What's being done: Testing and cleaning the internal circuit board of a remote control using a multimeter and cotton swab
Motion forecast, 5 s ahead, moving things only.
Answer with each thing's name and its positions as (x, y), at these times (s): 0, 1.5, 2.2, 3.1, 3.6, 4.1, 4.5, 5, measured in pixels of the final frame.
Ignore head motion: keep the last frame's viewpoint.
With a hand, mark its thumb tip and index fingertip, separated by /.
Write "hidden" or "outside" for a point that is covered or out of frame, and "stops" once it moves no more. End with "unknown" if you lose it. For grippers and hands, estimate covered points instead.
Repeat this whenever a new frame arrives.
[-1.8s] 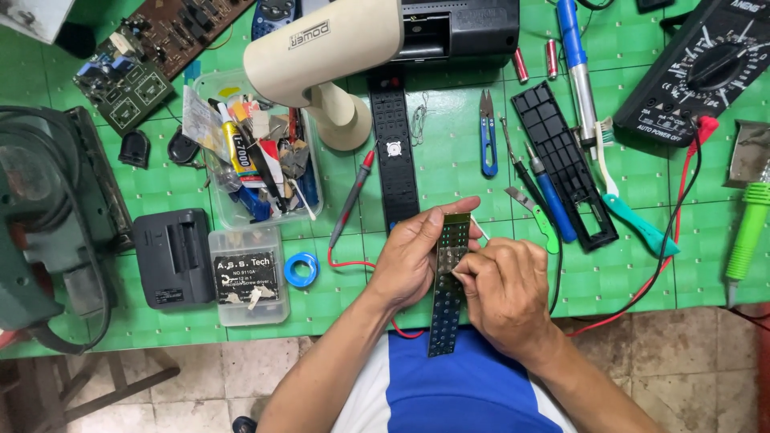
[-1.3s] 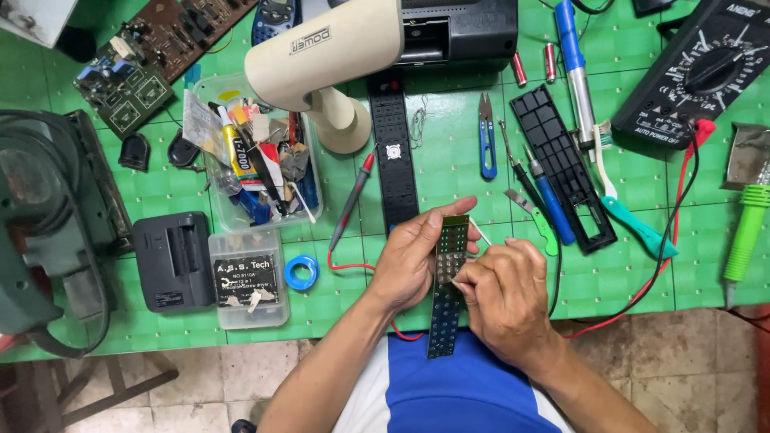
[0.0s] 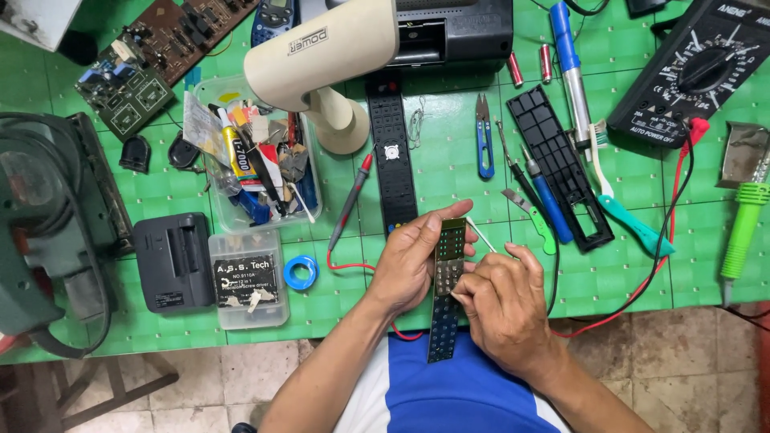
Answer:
long green remote circuit board: (446, 290) (442, 283) (443, 283) (441, 282) (440, 274) (444, 270) (453, 270) (457, 268)
left hand: (437, 217)/(468, 205) (426, 211)/(467, 207) (427, 213)/(469, 210) (424, 211)/(469, 208) (421, 196)/(462, 196) (420, 198)/(469, 189) (430, 190)/(479, 185) (411, 215)/(411, 171)
right hand: (461, 293)/(464, 288) (461, 270)/(470, 266) (463, 275)/(463, 273) (455, 283)/(451, 279) (456, 278)/(450, 272) (473, 287)/(473, 277) (476, 279)/(474, 256) (476, 266)/(472, 258)

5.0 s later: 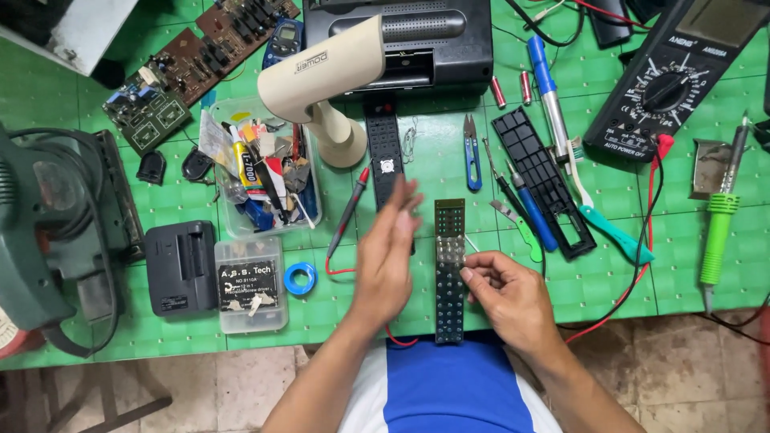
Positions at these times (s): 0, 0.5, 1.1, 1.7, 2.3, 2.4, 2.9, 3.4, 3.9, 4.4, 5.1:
red and grey multimeter probe: (349, 210) (349, 210) (349, 210) (352, 204) (353, 195) (354, 198) (371, 197) (379, 191) (386, 240) (371, 304) (361, 238)
black multimeter probe: (510, 198) (510, 198) (510, 198) (510, 198) (510, 198) (510, 198) (510, 198) (515, 191) (529, 200) (562, 237) (496, 224)
left hand: (404, 216)/(405, 179) (405, 276)/(399, 256) (425, 276)/(416, 255) (374, 229)/(361, 211) (358, 206)/(351, 185) (356, 206)/(351, 191) (375, 200)/(372, 181) (393, 197)/(396, 188) (385, 242)/(389, 223) (385, 297)/(386, 265) (368, 230)/(381, 221)
right hand: (468, 271)/(464, 264) (457, 262)/(455, 259) (468, 267)/(470, 262) (567, 232)/(569, 229) (641, 196)/(648, 189) (636, 193)/(639, 187) (581, 205)/(586, 196) (513, 195)/(521, 188) (529, 190)/(538, 187) (565, 239)/(557, 237) (474, 219)/(469, 208)

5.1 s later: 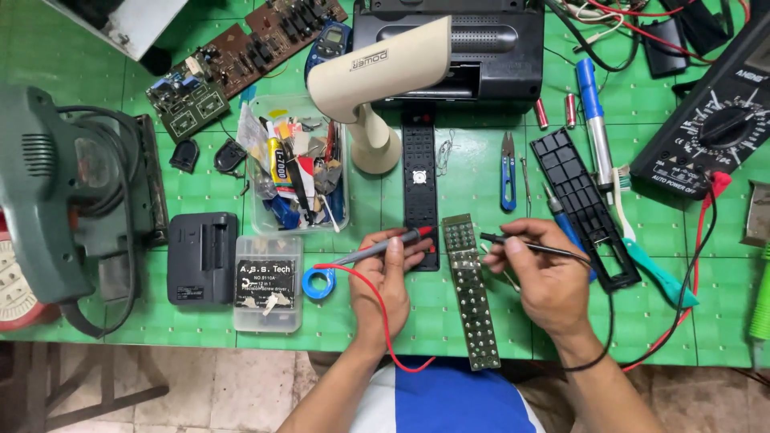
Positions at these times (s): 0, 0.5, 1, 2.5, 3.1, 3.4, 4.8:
red and grey multimeter probe: (385, 247) (391, 246) (395, 245) (391, 247) (393, 248) (391, 247) (405, 244)
black multimeter probe: (531, 247) (507, 241) (503, 242) (500, 242) (501, 242) (502, 242) (513, 239)
left hand: (395, 239)/(408, 232) (409, 239)/(419, 229) (412, 238)/(420, 228) (410, 238)/(419, 231) (411, 240)/(419, 232) (413, 240)/(416, 236) (426, 236)/(431, 226)
right hand: (507, 239)/(502, 228) (487, 232)/(482, 225) (477, 236)/(473, 229) (478, 235)/(473, 229) (477, 236)/(471, 228) (477, 239)/(472, 233) (492, 234)/(485, 226)

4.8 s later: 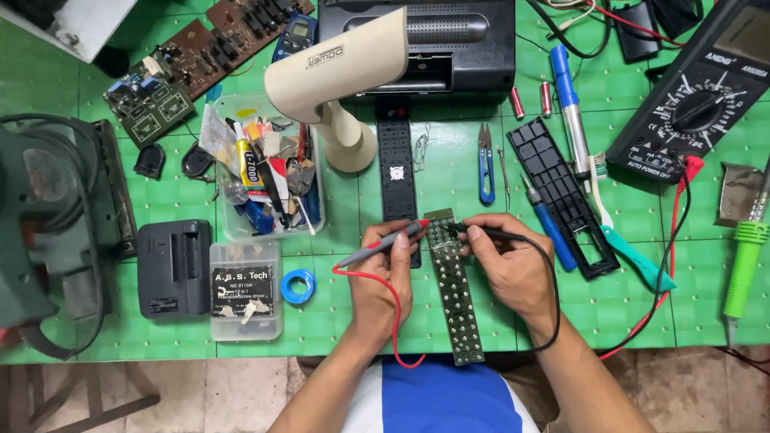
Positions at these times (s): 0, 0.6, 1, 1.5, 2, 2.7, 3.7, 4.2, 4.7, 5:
red and grey multimeter probe: (384, 243) (387, 242) (389, 244) (388, 245) (387, 244) (398, 242) (405, 244) (403, 243) (392, 224) (395, 223)
black multimeter probe: (493, 232) (493, 232) (491, 233) (491, 234) (495, 235) (502, 234) (500, 233) (511, 233) stops
left hand: (404, 235)/(410, 223) (405, 235)/(411, 226) (408, 236)/(414, 228) (408, 238)/(412, 230) (405, 236)/(414, 228) (413, 234)/(422, 224) (420, 236)/(430, 227) (416, 236)/(428, 225) (414, 226)/(424, 219) (415, 219)/(425, 213)
right hand: (472, 228)/(465, 221) (471, 227)/(462, 223) (468, 227)/(461, 224) (469, 228)/(462, 223) (472, 229)/(464, 222) (482, 227)/(475, 222) (481, 226)/(473, 222) (496, 225)/(486, 222) stops

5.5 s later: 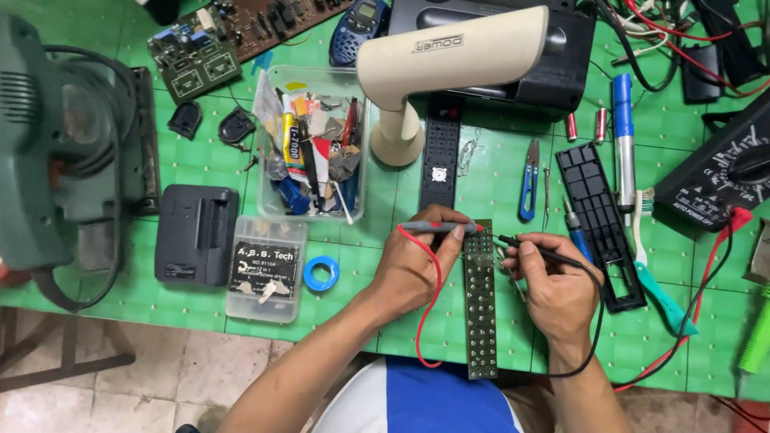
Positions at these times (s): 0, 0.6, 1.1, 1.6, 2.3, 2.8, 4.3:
red and grey multimeter probe: (440, 227) (444, 233) (445, 234) (444, 236) (440, 236) (421, 240) (420, 238)
black multimeter probe: (541, 253) (539, 254) (540, 255) (539, 255) (543, 258) (531, 261) (524, 259)
left hand: (463, 226)/(471, 219) (464, 228)/(474, 221) (465, 228)/(477, 222) (467, 234)/(473, 227) (464, 235)/(473, 223) (447, 240)/(453, 232) (444, 238)/(450, 235)
right hand: (527, 242)/(520, 238) (526, 244)/(520, 240) (525, 244)/(518, 239) (521, 244)/(516, 239) (527, 248)/(520, 244) (511, 252)/(504, 247) (506, 252)/(499, 247)

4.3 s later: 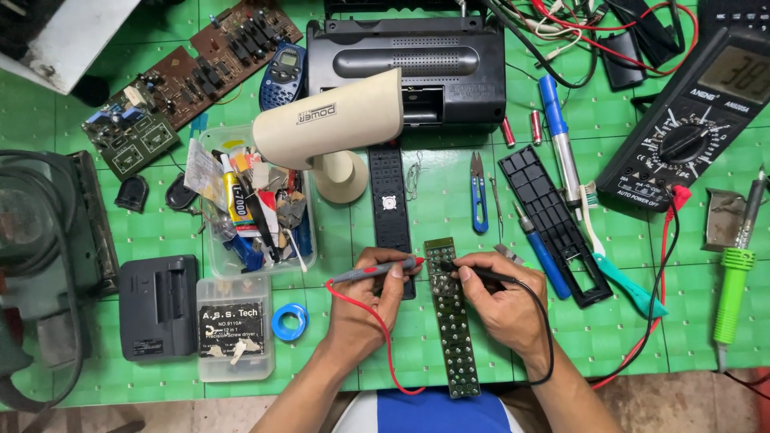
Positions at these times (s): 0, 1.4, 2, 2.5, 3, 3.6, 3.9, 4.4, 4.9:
red and grey multimeter probe: (378, 269) (387, 274) stops
left hand: (400, 266)/(407, 261) (409, 271)/(419, 262) (406, 269)/(416, 260) (407, 270)/(415, 260) (407, 269)/(417, 262) (412, 275)/(425, 265) (408, 272)/(421, 262) stops

